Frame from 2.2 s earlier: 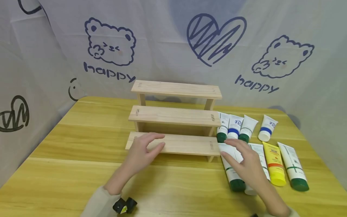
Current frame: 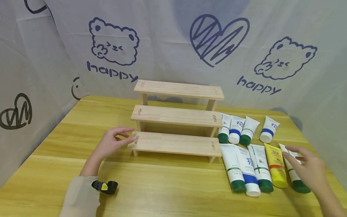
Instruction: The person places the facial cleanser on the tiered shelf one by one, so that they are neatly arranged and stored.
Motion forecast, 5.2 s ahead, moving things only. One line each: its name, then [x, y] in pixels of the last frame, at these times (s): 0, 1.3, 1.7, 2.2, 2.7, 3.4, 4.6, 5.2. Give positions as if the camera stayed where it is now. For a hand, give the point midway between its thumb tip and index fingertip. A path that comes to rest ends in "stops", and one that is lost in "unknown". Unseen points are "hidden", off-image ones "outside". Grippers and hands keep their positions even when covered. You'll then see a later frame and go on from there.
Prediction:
white cleanser tube with green cap: [293, 169] [293, 169] [293, 169] [294, 168] [296, 165] [301, 146] [277, 125] [265, 117]
right hand: [278, 149] [287, 158] [283, 159] [283, 161] [281, 155] [288, 142] [271, 123] [258, 119]

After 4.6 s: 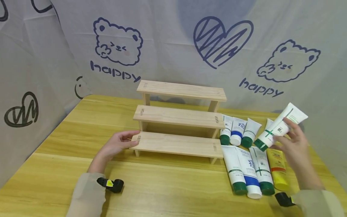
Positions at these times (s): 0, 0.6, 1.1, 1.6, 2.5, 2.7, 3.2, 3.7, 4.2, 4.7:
white cleanser tube with green cap: [279, 128] [267, 119] [254, 111] [237, 101] [209, 77] [203, 71] [192, 67] [179, 66] [175, 65] [159, 62]
right hand: [273, 126] [260, 121] [250, 109] [234, 101] [206, 79] [199, 75] [187, 73] [181, 72] [176, 80] [162, 77]

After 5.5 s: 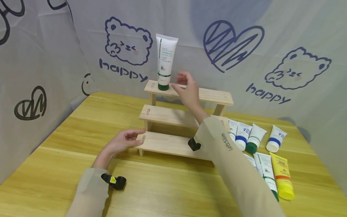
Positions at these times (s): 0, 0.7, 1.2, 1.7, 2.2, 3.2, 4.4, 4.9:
yellow cleanser tube: [282, 176] [282, 176] [282, 176] [282, 176] [282, 176] [282, 176] [282, 176] [291, 177]
right hand: [173, 80] [194, 90] [212, 98] [229, 108] [244, 120] [268, 150] [274, 165] unknown

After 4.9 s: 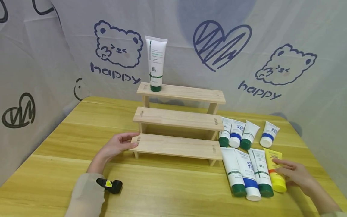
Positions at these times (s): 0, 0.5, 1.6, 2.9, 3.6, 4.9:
yellow cleanser tube: [280, 169] [281, 171] [274, 139] [245, 102] [226, 88] [195, 70]

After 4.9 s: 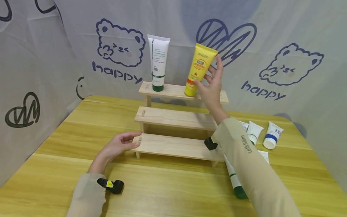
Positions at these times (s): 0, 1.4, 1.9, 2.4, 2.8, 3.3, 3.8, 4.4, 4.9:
yellow cleanser tube: [198, 70] [184, 68] stops
right hand: [203, 69] [186, 82] [197, 87] [217, 97] [227, 106] [247, 119] [255, 138] [262, 153] [262, 159]

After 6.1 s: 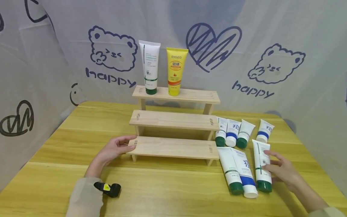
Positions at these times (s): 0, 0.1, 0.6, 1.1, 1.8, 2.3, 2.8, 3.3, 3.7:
white cleanser tube with green cap: [263, 166] [263, 164] [265, 157] [264, 147] [253, 129] [245, 118] [236, 101] [228, 88] [220, 80]
right hand: [255, 156] [256, 155] [260, 146] [260, 139] [253, 126] [245, 112] [237, 98] [230, 87] [221, 80]

